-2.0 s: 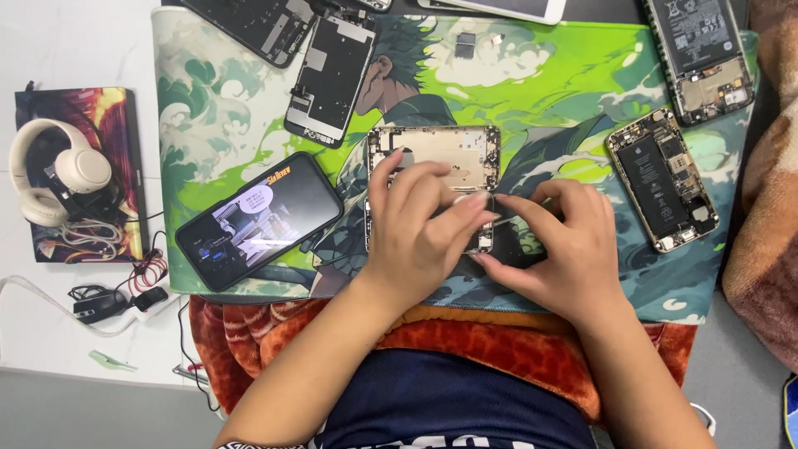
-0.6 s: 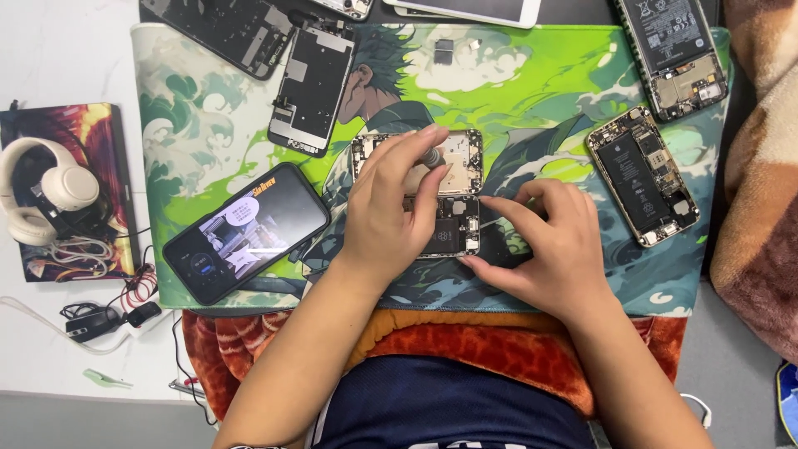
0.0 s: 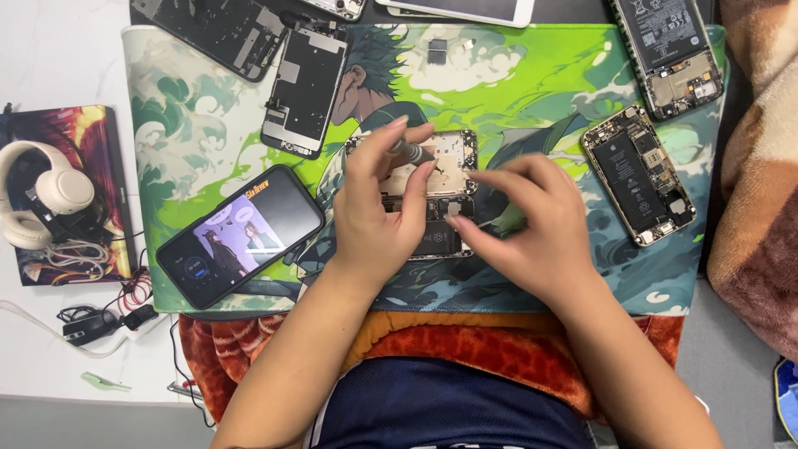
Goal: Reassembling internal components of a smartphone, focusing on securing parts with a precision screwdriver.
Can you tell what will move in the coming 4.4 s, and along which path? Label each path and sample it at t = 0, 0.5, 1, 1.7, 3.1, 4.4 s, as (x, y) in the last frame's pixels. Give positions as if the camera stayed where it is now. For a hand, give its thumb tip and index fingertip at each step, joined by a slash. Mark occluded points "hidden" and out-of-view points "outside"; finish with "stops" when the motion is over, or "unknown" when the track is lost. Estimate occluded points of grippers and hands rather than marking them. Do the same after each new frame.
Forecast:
gray precision screwdriver: (413, 152) (404, 161) (406, 161) (407, 163) (386, 200) (418, 199)
left hand: (427, 168)/(402, 128) (416, 173)/(382, 138) (419, 174)/(385, 139) (419, 175)/(394, 138) (397, 208)/(370, 188) (428, 203)/(416, 187)
right hand: (451, 215)/(471, 177) (433, 177)/(435, 176) (435, 179)/(436, 180) (438, 178)/(436, 183) (439, 258)/(455, 186) (437, 256)/(455, 190)

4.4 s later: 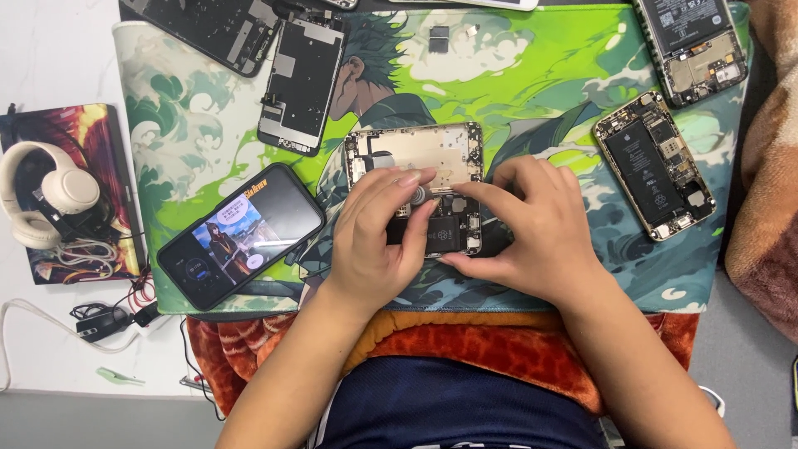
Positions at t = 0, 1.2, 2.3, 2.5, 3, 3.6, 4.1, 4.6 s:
gray precision screwdriver: (418, 197) (432, 186) (446, 194) (440, 193) (430, 186) (426, 190) (430, 197) (436, 195)
left hand: (429, 201)/(415, 185) (445, 195)/(442, 186) (462, 201)/(459, 190) (434, 206)/(455, 197) (467, 201)/(439, 184) (449, 202)/(433, 190) (445, 195)/(445, 195) (430, 207)/(449, 200)
right hand: (440, 255)/(457, 186) (442, 255)/(464, 188) (443, 255)/(472, 201) (441, 258)/(466, 194) stops

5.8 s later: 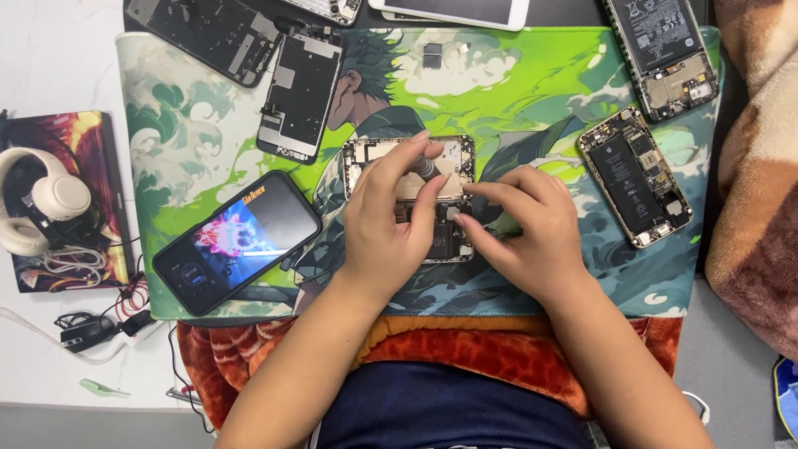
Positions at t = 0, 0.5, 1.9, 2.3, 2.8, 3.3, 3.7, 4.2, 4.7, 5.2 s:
gray precision screwdriver: (425, 168) (432, 179) (432, 197) (447, 227) (451, 226) (467, 228) (472, 241) (473, 232) stops
left hand: (438, 177)/(423, 142) (445, 190)/(421, 151) (454, 206)/(431, 166) (463, 237)/(450, 214) (465, 236)/(455, 215) (480, 237)/(469, 227) (478, 253)/(488, 249) (476, 236)/(483, 237) (493, 250)/(476, 237) (470, 232)/(485, 234)
right hand: (459, 214)/(467, 188) (456, 201)/(462, 204) (461, 243)/(478, 192) (453, 260)/(470, 198) (455, 257)/(471, 197) (462, 255)/(469, 195) (459, 257)/(467, 196) (462, 253)/(490, 217) stops

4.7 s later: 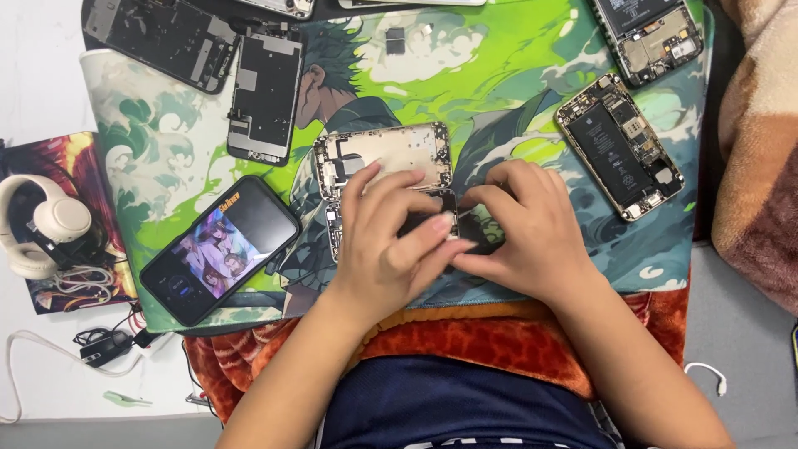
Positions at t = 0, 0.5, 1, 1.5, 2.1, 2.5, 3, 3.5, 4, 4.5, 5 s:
gray precision screwdriver: (441, 223) (445, 219) (441, 216) (427, 218) (395, 155) (395, 170) (410, 180) (412, 181) (414, 183) (420, 243) (425, 239)
left hand: (468, 238)/(441, 227) (444, 221)/(451, 223) (461, 227)/(441, 219) (437, 224)/(439, 212) (402, 173)/(385, 135) (413, 189)/(365, 144) (425, 202)/(389, 156) (427, 202)/(392, 160) (430, 202)/(395, 160) (432, 254)/(412, 233) (434, 253)/(421, 229)
right hand: (447, 245)/(469, 203) (441, 242)/(472, 204) (447, 239)/(470, 204) (437, 249)/(467, 204) (442, 240)/(467, 203) (447, 207)/(459, 195) (449, 205)/(453, 201) (450, 205)/(457, 205) (449, 206)/(456, 203) (436, 253)/(462, 188) (435, 248)/(454, 188)

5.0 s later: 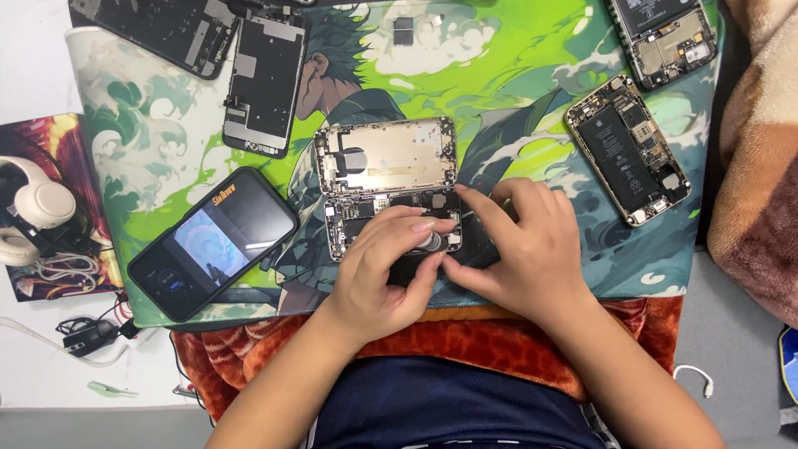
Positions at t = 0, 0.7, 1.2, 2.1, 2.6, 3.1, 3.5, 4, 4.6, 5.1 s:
gray precision screwdriver: (430, 241) (447, 267) (448, 266) (448, 264) (448, 258) (451, 267) (447, 262) (367, 148) (378, 161) (382, 166)
left hand: (439, 255)/(428, 231) (449, 278)/(455, 274) (446, 271)/(455, 275) (457, 269)/(464, 277) (459, 251)/(466, 262) (468, 276)/(470, 283) (455, 267)/(462, 274) (383, 166)/(344, 123) (403, 179)/(347, 129) (406, 185)/(353, 136)
right hand: (438, 248)/(459, 187) (438, 255)/(463, 192) (439, 256)/(458, 192) (449, 246)/(456, 193) (458, 238)/(455, 193) (456, 240)/(455, 192) (446, 243)/(455, 191) (434, 252)/(458, 191) (427, 193)/(431, 184) (429, 190)/(435, 188)

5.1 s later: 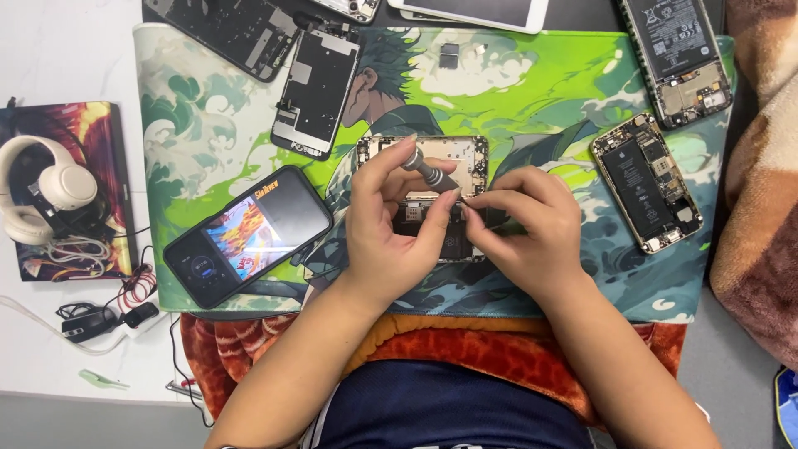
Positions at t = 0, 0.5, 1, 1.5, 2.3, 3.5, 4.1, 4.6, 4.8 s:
gray precision screwdriver: (434, 176) (435, 178) (437, 178) (437, 181) (437, 182) (482, 223) (504, 241) (507, 251) (503, 251)
left hand: (451, 196)/(414, 146) (452, 197)/(414, 150) (452, 197)/(414, 150) (454, 199)/(416, 152) (453, 199)/(415, 154) (488, 238)/(482, 209) (508, 244)/(520, 248) (519, 255)/(529, 259) (507, 262)/(520, 262)
right hand: (465, 203)/(472, 202) (466, 205)/(473, 196) (468, 204)/(474, 200) (469, 205)/(474, 203) (469, 204)/(472, 204) (478, 248)/(488, 208) (487, 245)/(491, 206) (489, 244)/(489, 211) (491, 245)/(491, 214)

